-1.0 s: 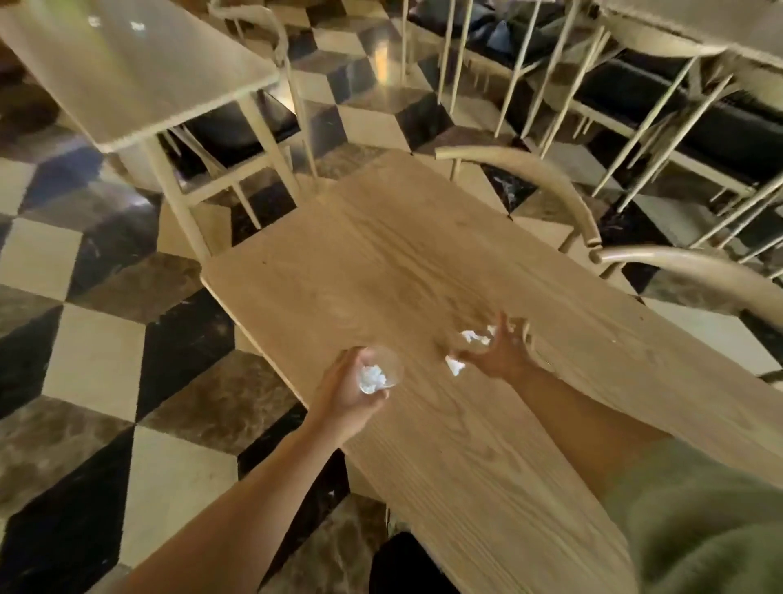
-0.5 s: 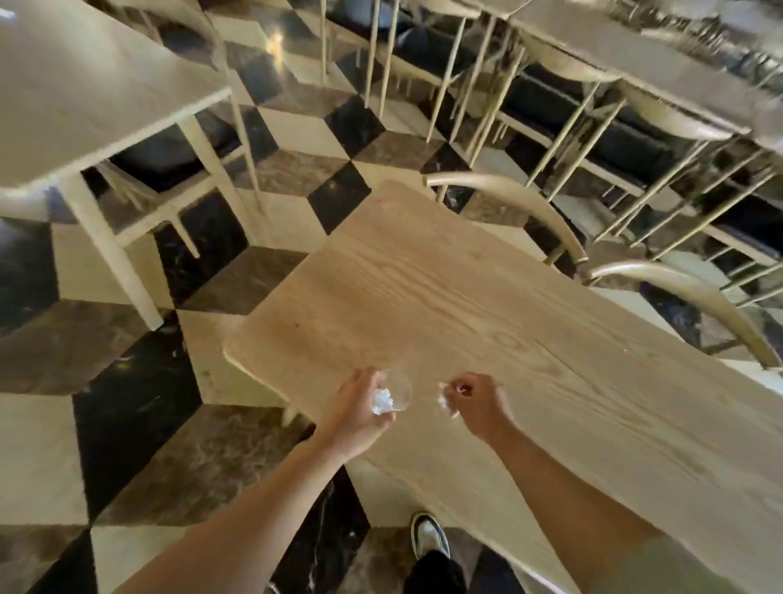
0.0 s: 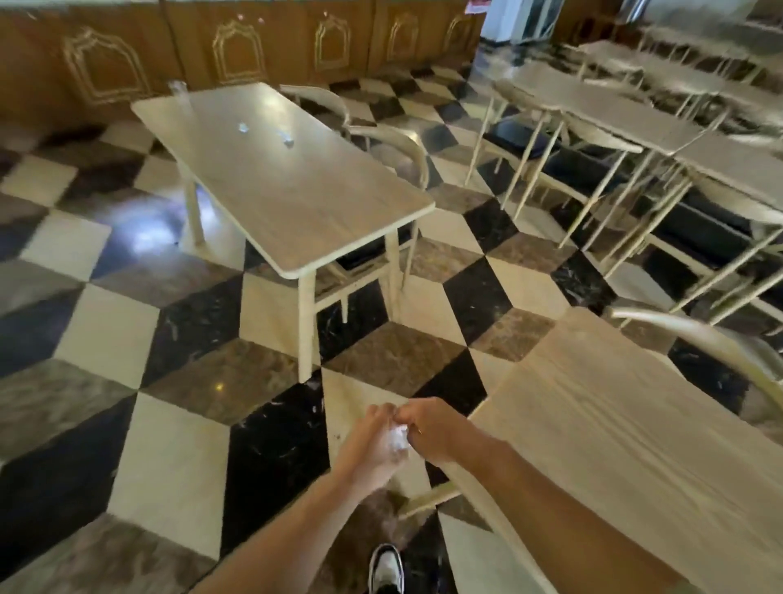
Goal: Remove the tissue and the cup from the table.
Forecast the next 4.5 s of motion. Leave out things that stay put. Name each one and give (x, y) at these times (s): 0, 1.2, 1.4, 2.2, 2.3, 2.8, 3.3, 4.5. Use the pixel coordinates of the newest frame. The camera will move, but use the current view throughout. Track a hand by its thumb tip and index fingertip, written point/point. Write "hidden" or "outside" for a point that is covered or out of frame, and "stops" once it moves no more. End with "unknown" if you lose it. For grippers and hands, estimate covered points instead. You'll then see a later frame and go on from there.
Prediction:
clear plastic cup with tissues: (398, 437) (152, 135) (171, 118) (167, 105) (154, 102) (99, 80) (117, 71) (151, 59)
crumpled white tissue: (242, 127) (242, 127) (242, 127) (217, 117) (187, 100) (102, 79) hidden hidden
empty clear plastic cup: (180, 93) (180, 93) (180, 93) (180, 93) (180, 93) (180, 93) (180, 93) (154, 49)
left hand: (412, 445)/(404, 414) (159, 144)/(156, 135) (170, 125)/(170, 119) (162, 107)/(169, 104) (150, 103)/(157, 100) (97, 82)/(103, 79) (111, 74)/(119, 71) (144, 60)/(155, 60)
right hand: (406, 426)/(388, 417) (230, 158)/(232, 165) (254, 148)/(257, 156) (214, 115)/(216, 121) (185, 99)/(187, 101) (103, 75)/(100, 81) (115, 68)/(112, 72) (144, 35)/(162, 46)

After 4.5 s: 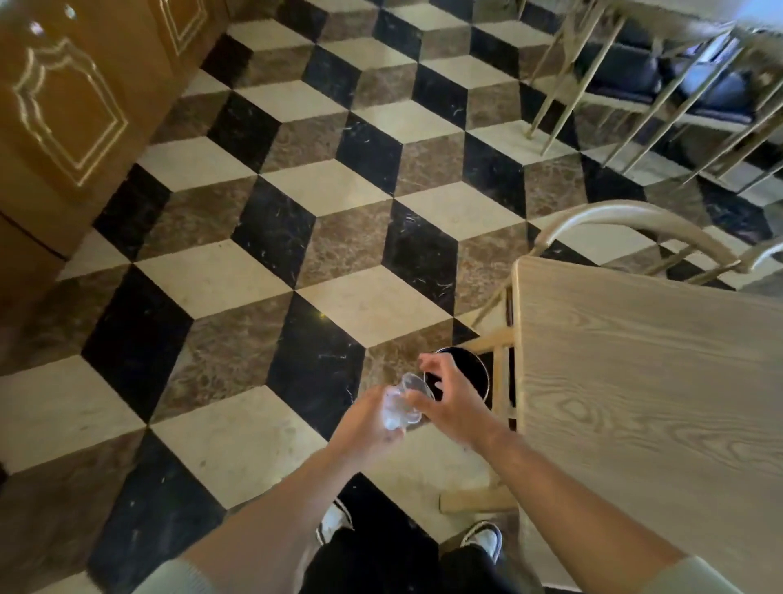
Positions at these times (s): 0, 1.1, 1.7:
clear plastic cup with tissues: (396, 408) (443, 282) (454, 260)
empty clear plastic cup: (415, 392) (455, 275) (465, 260)
left hand: (400, 429)/(402, 399) (442, 295)/(460, 276) (452, 263)/(468, 258)
right hand: (402, 393)/(415, 366) (449, 295)/(449, 284) (447, 245)/(449, 242)

